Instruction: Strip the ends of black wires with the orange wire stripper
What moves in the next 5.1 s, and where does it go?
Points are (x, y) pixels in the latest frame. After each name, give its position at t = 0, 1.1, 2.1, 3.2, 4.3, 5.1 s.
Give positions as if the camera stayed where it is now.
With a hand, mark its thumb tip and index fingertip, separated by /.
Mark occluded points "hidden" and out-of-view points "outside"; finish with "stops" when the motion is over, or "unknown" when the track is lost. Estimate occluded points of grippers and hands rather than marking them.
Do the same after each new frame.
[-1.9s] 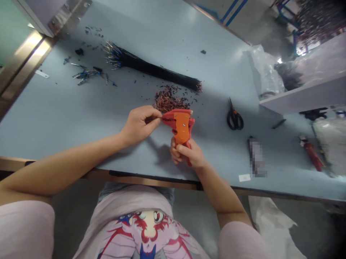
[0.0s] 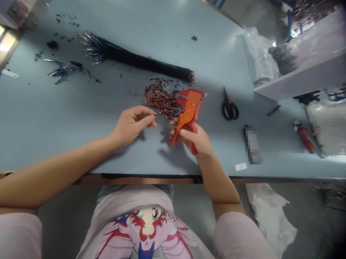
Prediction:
orange wire stripper: (189, 113) (174, 126) (175, 128) (173, 127) (185, 117) (175, 123)
short black wire: (157, 114) (162, 127) (164, 133) (163, 132) (141, 102) (153, 109)
left hand: (157, 117)/(156, 117) (163, 128)/(161, 129) (163, 134)/(165, 131) (165, 134)/(167, 130) (142, 106)/(140, 110) (151, 113)/(151, 112)
right hand: (179, 131)/(177, 121) (179, 145)/(165, 141) (176, 140)/(168, 147) (174, 140)/(169, 149) (189, 125)/(172, 128) (172, 140)/(164, 134)

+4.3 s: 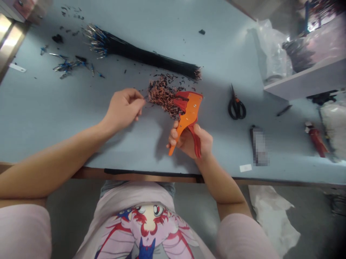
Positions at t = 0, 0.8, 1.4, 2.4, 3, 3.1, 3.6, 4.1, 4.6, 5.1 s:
orange wire stripper: (190, 115) (179, 120) (178, 123) (196, 110) (180, 122) (179, 122) (177, 124) (178, 124) (177, 123) (188, 115)
short black wire: (145, 99) (157, 106) (157, 110) (152, 104) (158, 109) (157, 109) (157, 110) (157, 112) (156, 114) (156, 105)
left hand: (145, 102)/(144, 106) (155, 110)/(155, 109) (152, 113)/(154, 113) (148, 108)/(150, 109) (152, 112)/(154, 111) (152, 112)/(154, 111) (152, 112)/(153, 112) (152, 115)/(155, 115) (152, 116)/(155, 118) (152, 109)/(152, 107)
right hand: (194, 123)/(176, 126) (176, 138)/(168, 132) (173, 138)/(167, 139) (194, 122)/(184, 123) (177, 140)/(168, 137) (177, 141)/(168, 137) (175, 144)/(166, 141) (174, 141)/(168, 142) (172, 139)/(178, 148) (188, 128)/(178, 126)

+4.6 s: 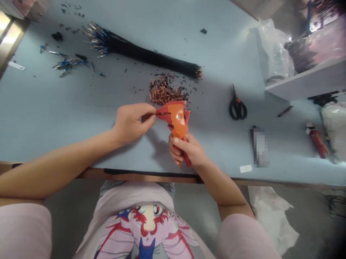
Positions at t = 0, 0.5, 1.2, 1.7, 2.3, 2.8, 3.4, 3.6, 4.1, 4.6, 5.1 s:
orange wire stripper: (178, 124) (189, 115) (179, 122) (178, 125) (179, 126) (202, 110) (187, 117) (184, 119) (181, 123) (179, 125) (179, 126)
short black wire: (157, 114) (157, 105) (159, 108) (159, 109) (158, 111) (157, 104) (161, 110) (162, 112) (167, 125) (169, 128) (169, 131)
left hand: (152, 116)/(156, 118) (153, 109)/(153, 106) (155, 109)/(159, 110) (157, 110)/(158, 113) (156, 113)/(157, 114) (152, 107)/(153, 107) (158, 113)/(157, 112) (161, 115)/(159, 115) (165, 126)/(166, 126) (169, 131)/(170, 129) (170, 132)/(170, 131)
right hand: (172, 140)/(178, 149) (189, 128)/(179, 126) (178, 143)/(168, 138) (175, 145)/(167, 141) (173, 142)/(171, 145) (199, 120)/(191, 120) (187, 133)/(176, 129) (181, 138)/(172, 132) (182, 143)/(168, 139) (182, 139)/(170, 144) (182, 139)/(173, 147)

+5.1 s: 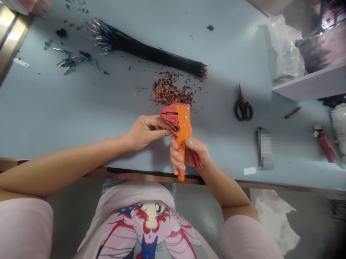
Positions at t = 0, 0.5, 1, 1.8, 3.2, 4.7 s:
orange wire stripper: (183, 127) (183, 126) (195, 116) (202, 114) (193, 117) (192, 118)
short black wire: (173, 131) (172, 131) (166, 118) (146, 92) hidden hidden
left hand: (174, 133)/(174, 131) (173, 133)/(173, 130) (163, 120)/(165, 114) (141, 94)/(145, 87) (104, 66)/(103, 65) (145, 92)/(140, 75)
right hand: (186, 140)/(177, 148) (185, 139)/(178, 149) (197, 118)/(184, 129) (202, 118)/(189, 122) (192, 118)/(186, 122) (189, 118)/(185, 122)

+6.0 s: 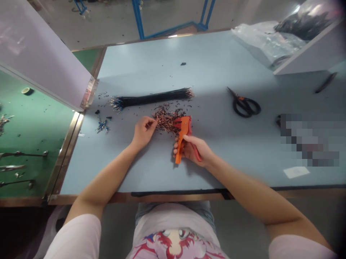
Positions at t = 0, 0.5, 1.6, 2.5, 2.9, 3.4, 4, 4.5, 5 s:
left hand: (156, 123)/(156, 125) (153, 120)/(152, 120) (153, 120)/(152, 120) (150, 122)/(151, 117) (154, 131)/(154, 133) (139, 117)/(139, 114) (134, 108)/(125, 100) (135, 107)/(129, 97) (158, 103)/(157, 103)

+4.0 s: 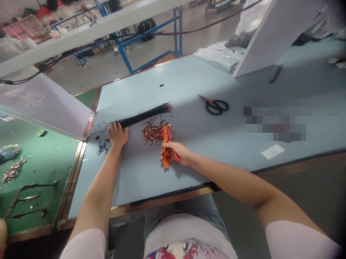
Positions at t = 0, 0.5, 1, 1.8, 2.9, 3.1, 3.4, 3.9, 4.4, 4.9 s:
left hand: (127, 129)/(119, 124) (127, 127)/(121, 121) (145, 120)/(146, 120) (148, 121)/(148, 120) (143, 122)/(142, 120) (141, 123)/(142, 122) (139, 121)/(140, 120) (136, 119)/(137, 119) stops

